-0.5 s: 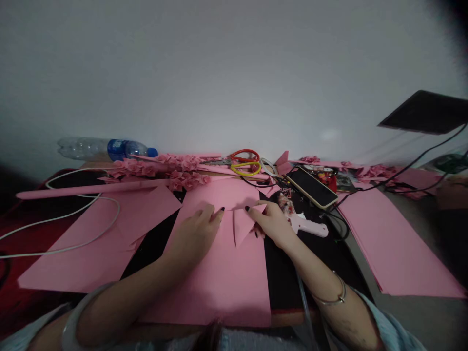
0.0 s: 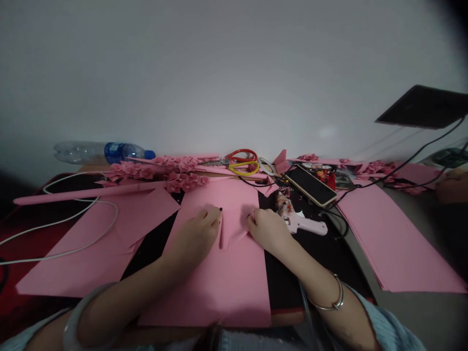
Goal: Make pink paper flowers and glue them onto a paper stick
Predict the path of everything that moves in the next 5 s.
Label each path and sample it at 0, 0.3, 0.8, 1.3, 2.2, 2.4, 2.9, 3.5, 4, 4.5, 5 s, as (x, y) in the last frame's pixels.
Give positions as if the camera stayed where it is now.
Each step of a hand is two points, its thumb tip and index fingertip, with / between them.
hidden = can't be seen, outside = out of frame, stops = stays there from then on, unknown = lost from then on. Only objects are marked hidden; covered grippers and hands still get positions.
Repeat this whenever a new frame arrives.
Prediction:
small folded pink paper: (235, 225) (234, 226) (237, 226) (233, 216) (233, 218) (233, 218) (235, 220) (236, 219) (235, 219) (228, 228) (234, 212)
left hand: (211, 224)/(217, 219) (210, 224)/(217, 221) (209, 225)/(217, 217) (202, 216)/(212, 204) (202, 219)/(214, 205) (202, 219)/(215, 204) (202, 219)/(214, 204) (202, 218)/(214, 205) (203, 216)/(215, 204) (222, 217)/(227, 199) (221, 213)/(222, 202)
right hand: (253, 216)/(252, 223) (252, 219)/(253, 226) (252, 216)/(254, 229) (245, 208)/(247, 219) (248, 213)/(249, 220) (248, 214)/(249, 221) (250, 216)/(251, 224) (251, 215)/(254, 227) (251, 207)/(259, 223) (239, 219)/(246, 233) (251, 206)/(251, 211)

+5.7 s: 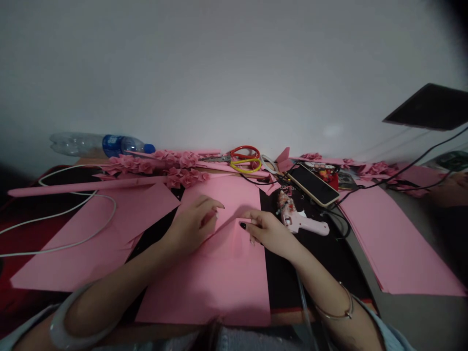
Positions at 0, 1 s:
small folded pink paper: (230, 232) (224, 216)
left hand: (215, 213)/(223, 210) (219, 234)/(232, 220)
right hand: (242, 225)/(237, 225) (243, 213)/(244, 216)

